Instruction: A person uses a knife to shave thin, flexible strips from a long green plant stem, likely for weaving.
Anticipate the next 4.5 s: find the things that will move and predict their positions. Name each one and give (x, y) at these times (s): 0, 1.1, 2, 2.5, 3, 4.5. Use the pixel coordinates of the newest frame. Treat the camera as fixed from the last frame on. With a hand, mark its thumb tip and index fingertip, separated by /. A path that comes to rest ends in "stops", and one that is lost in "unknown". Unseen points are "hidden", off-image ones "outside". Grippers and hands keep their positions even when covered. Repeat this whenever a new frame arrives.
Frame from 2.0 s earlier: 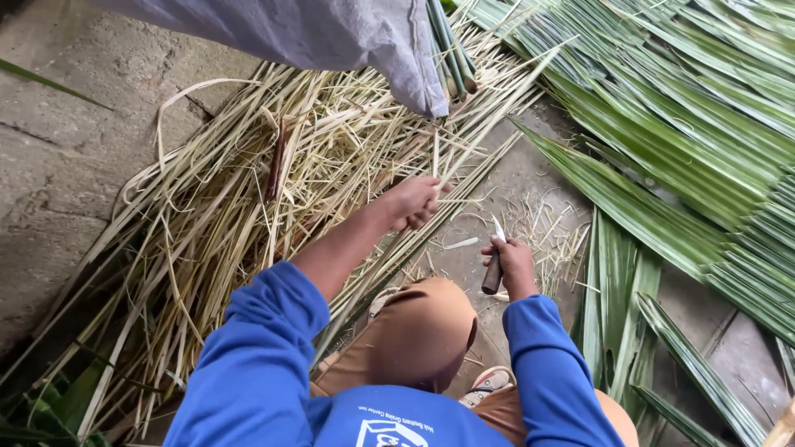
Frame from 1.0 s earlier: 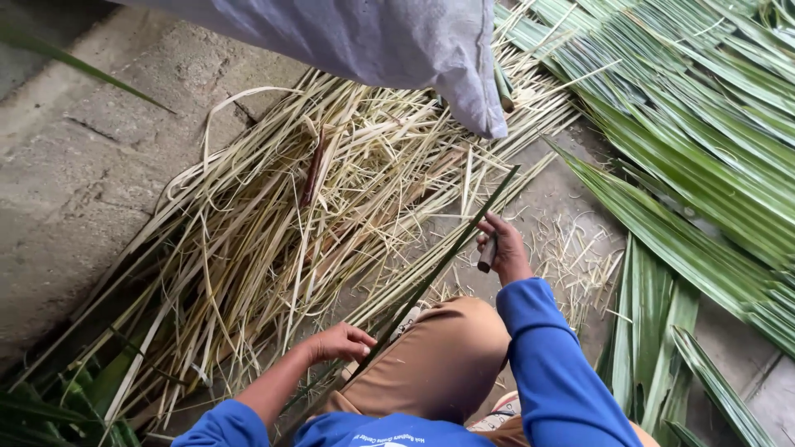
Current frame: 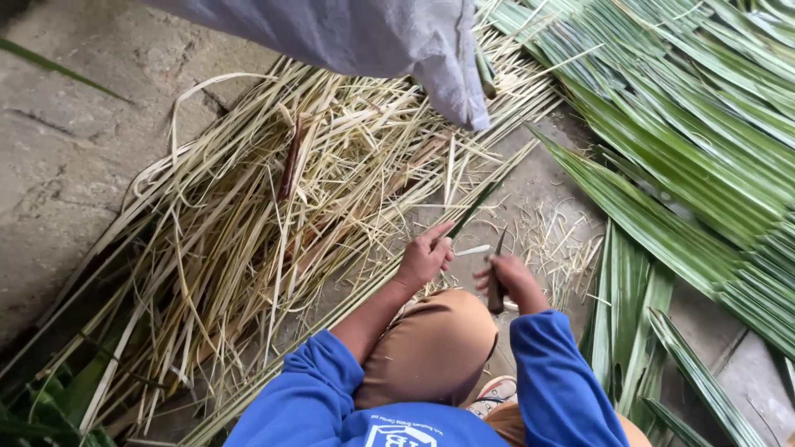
small knife with dark handle: (497, 271) (584, 199) (501, 221) (504, 230) (499, 240) (495, 239)
long green plant stem: (425, 258) (423, 258) (420, 276) (414, 290) (411, 299) (412, 291)
left hand: (447, 242)/(453, 231) (443, 245)/(448, 230) (431, 272)/(442, 257) (427, 285)/(437, 270) (425, 295)/(435, 279) (425, 286)/(437, 276)
right hand: (492, 257)/(492, 264) (558, 220)/(550, 234) (474, 223)/(479, 232) (467, 236)/(476, 240) (467, 238)/(480, 254) (465, 236)/(472, 248)

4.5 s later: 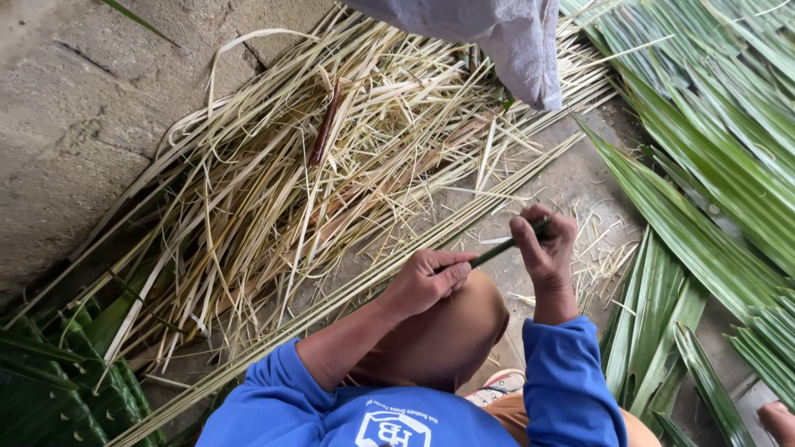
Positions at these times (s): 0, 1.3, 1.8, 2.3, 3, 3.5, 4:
small knife with dark handle: (545, 227) (520, 218) (506, 226) (529, 211) (540, 211) (536, 208) (547, 202)
long green plant stem: (450, 271) (433, 277) (481, 236) (488, 236) (524, 227) (525, 218) (539, 206)
left hand: (465, 267)/(477, 259) (422, 275)/(430, 293) (472, 240)/(477, 257) (435, 274)/(433, 300) (478, 249)/(473, 278) (435, 272)/(431, 297) (433, 272)/(430, 295)
right hand: (513, 220)/(517, 234) (492, 214)/(496, 218) (485, 218)/(487, 229) (522, 188)/(519, 208) (526, 197)/(521, 215) (546, 175)/(537, 197) (564, 172)/(543, 199)

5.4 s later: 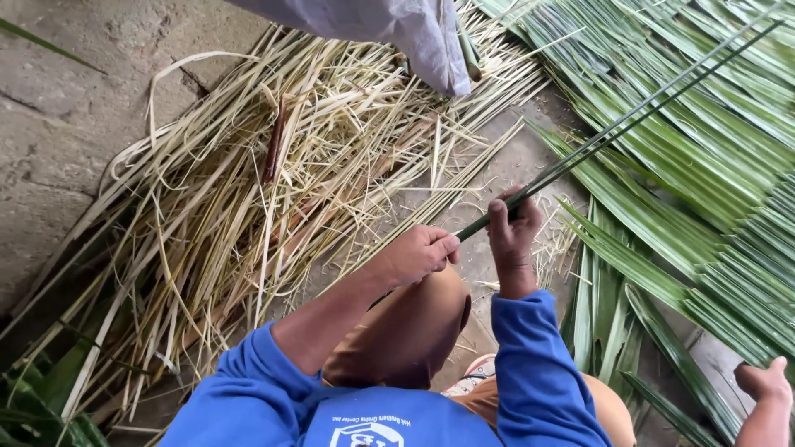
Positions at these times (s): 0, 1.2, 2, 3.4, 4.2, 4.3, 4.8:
small knife with dark handle: (514, 205) (575, 186) (570, 207) (542, 212) (535, 206) (563, 182) (576, 196)
long green plant stem: (534, 187) (552, 195) (550, 214) (545, 208) (543, 194) (548, 191) (580, 193)
left hand: (453, 241)/(450, 263) (420, 270)/(420, 287) (440, 267)/(443, 282) (461, 254)/(463, 271) (450, 254)/(449, 275) (426, 265)/(424, 286) (408, 279)/(407, 302)
right hand: (504, 195)/(496, 211) (572, 172)/(556, 195) (548, 201)/(545, 210) (516, 208)/(513, 219) (546, 188)/(515, 215) (570, 176)/(539, 207) (596, 183)/(560, 206)

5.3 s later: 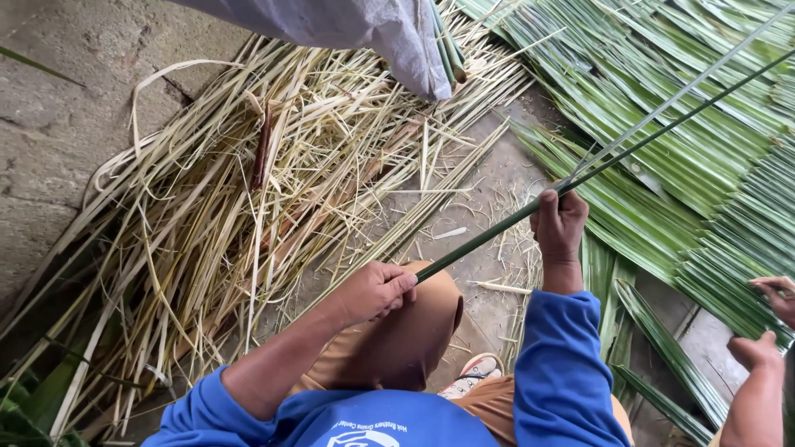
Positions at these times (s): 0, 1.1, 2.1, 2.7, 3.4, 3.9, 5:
small knife with dark handle: (563, 186) (494, 215) (553, 183) (546, 192) (535, 192) (523, 197) (489, 206)
long green plant stem: (565, 186) (539, 181) (574, 169) (572, 176) (564, 172) (561, 166) (540, 160)
left hand: (413, 277)/(409, 299) (427, 259)/(425, 281) (392, 271)/(390, 297) (413, 281)/(410, 307) (422, 278)/(414, 306) (425, 272)/(416, 299) (421, 253)/(420, 282)
right hand: (550, 186)/(539, 211) (475, 215)/(474, 234) (560, 177)/(532, 207) (557, 186)/(519, 212) (542, 185)/(512, 213) (520, 190)/(500, 217) (477, 199)/(469, 228)

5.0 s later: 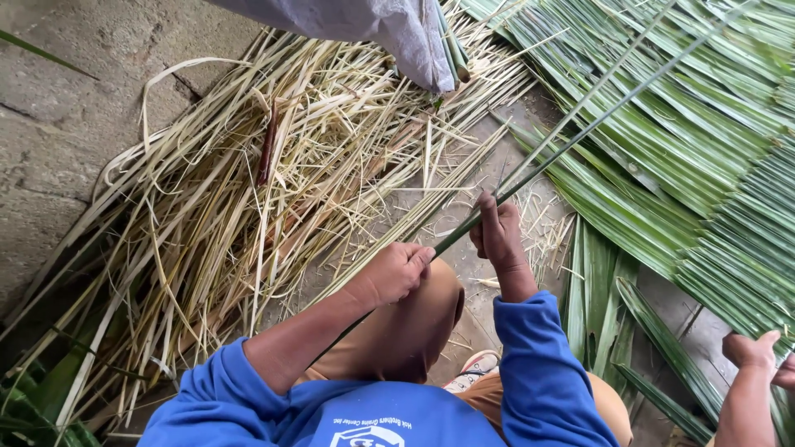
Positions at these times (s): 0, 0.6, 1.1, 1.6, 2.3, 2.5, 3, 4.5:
small knife with dark handle: (494, 202) (470, 209) (530, 157) (548, 174) (554, 180) (544, 178) (527, 188) (504, 174)
long green plant stem: (547, 156) (526, 157) (541, 151) (559, 155) (577, 162) (579, 152) (581, 145) (552, 140)
left hand: (426, 247)/(424, 275) (437, 228)/(436, 255) (414, 251)/(410, 269) (384, 283)/(387, 302) (399, 277)/(400, 301) (406, 271)/(405, 293) (423, 255)/(420, 275) (411, 273)/(399, 253)
right hand: (483, 194)/(474, 224) (462, 202)/(459, 236) (532, 147)/(515, 184) (567, 155)/(531, 184) (556, 167)/(537, 198) (535, 169)/(529, 195) (519, 174)/(508, 209) (503, 168)/(497, 200)

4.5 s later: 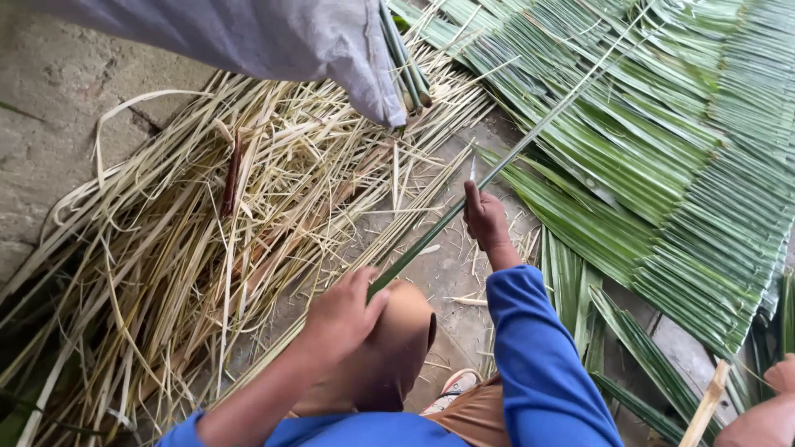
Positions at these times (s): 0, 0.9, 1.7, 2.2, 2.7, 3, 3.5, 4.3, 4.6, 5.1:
small knife with dark handle: (472, 189) (485, 240) (472, 260) (461, 288) (476, 305) (486, 309) (473, 322) (496, 369) (484, 364) (465, 346)
long green plant stem: (512, 155) (527, 177) (516, 170) (523, 174) (535, 187) (536, 192) (547, 193) (477, 149) (438, 156) (374, 248)
left hand: (385, 295)/(373, 276) (427, 311)/(438, 308) (426, 282)/(441, 281) (438, 276)/(454, 280) (460, 294)/(461, 310) (475, 220)/(473, 244) (521, 220)/(530, 233) (437, 201)/(434, 199) (360, 234)/(356, 234) (229, 438)/(228, 439)
right hand: (470, 184)/(468, 214) (515, 212)/(480, 228) (488, 230)/(459, 249) (474, 254)/(453, 281) (489, 260)/(471, 286) (528, 264)/(476, 285) (522, 306)/(464, 307) (489, 350)/(487, 357) (473, 343)/(475, 353) (448, 337)/(451, 346)

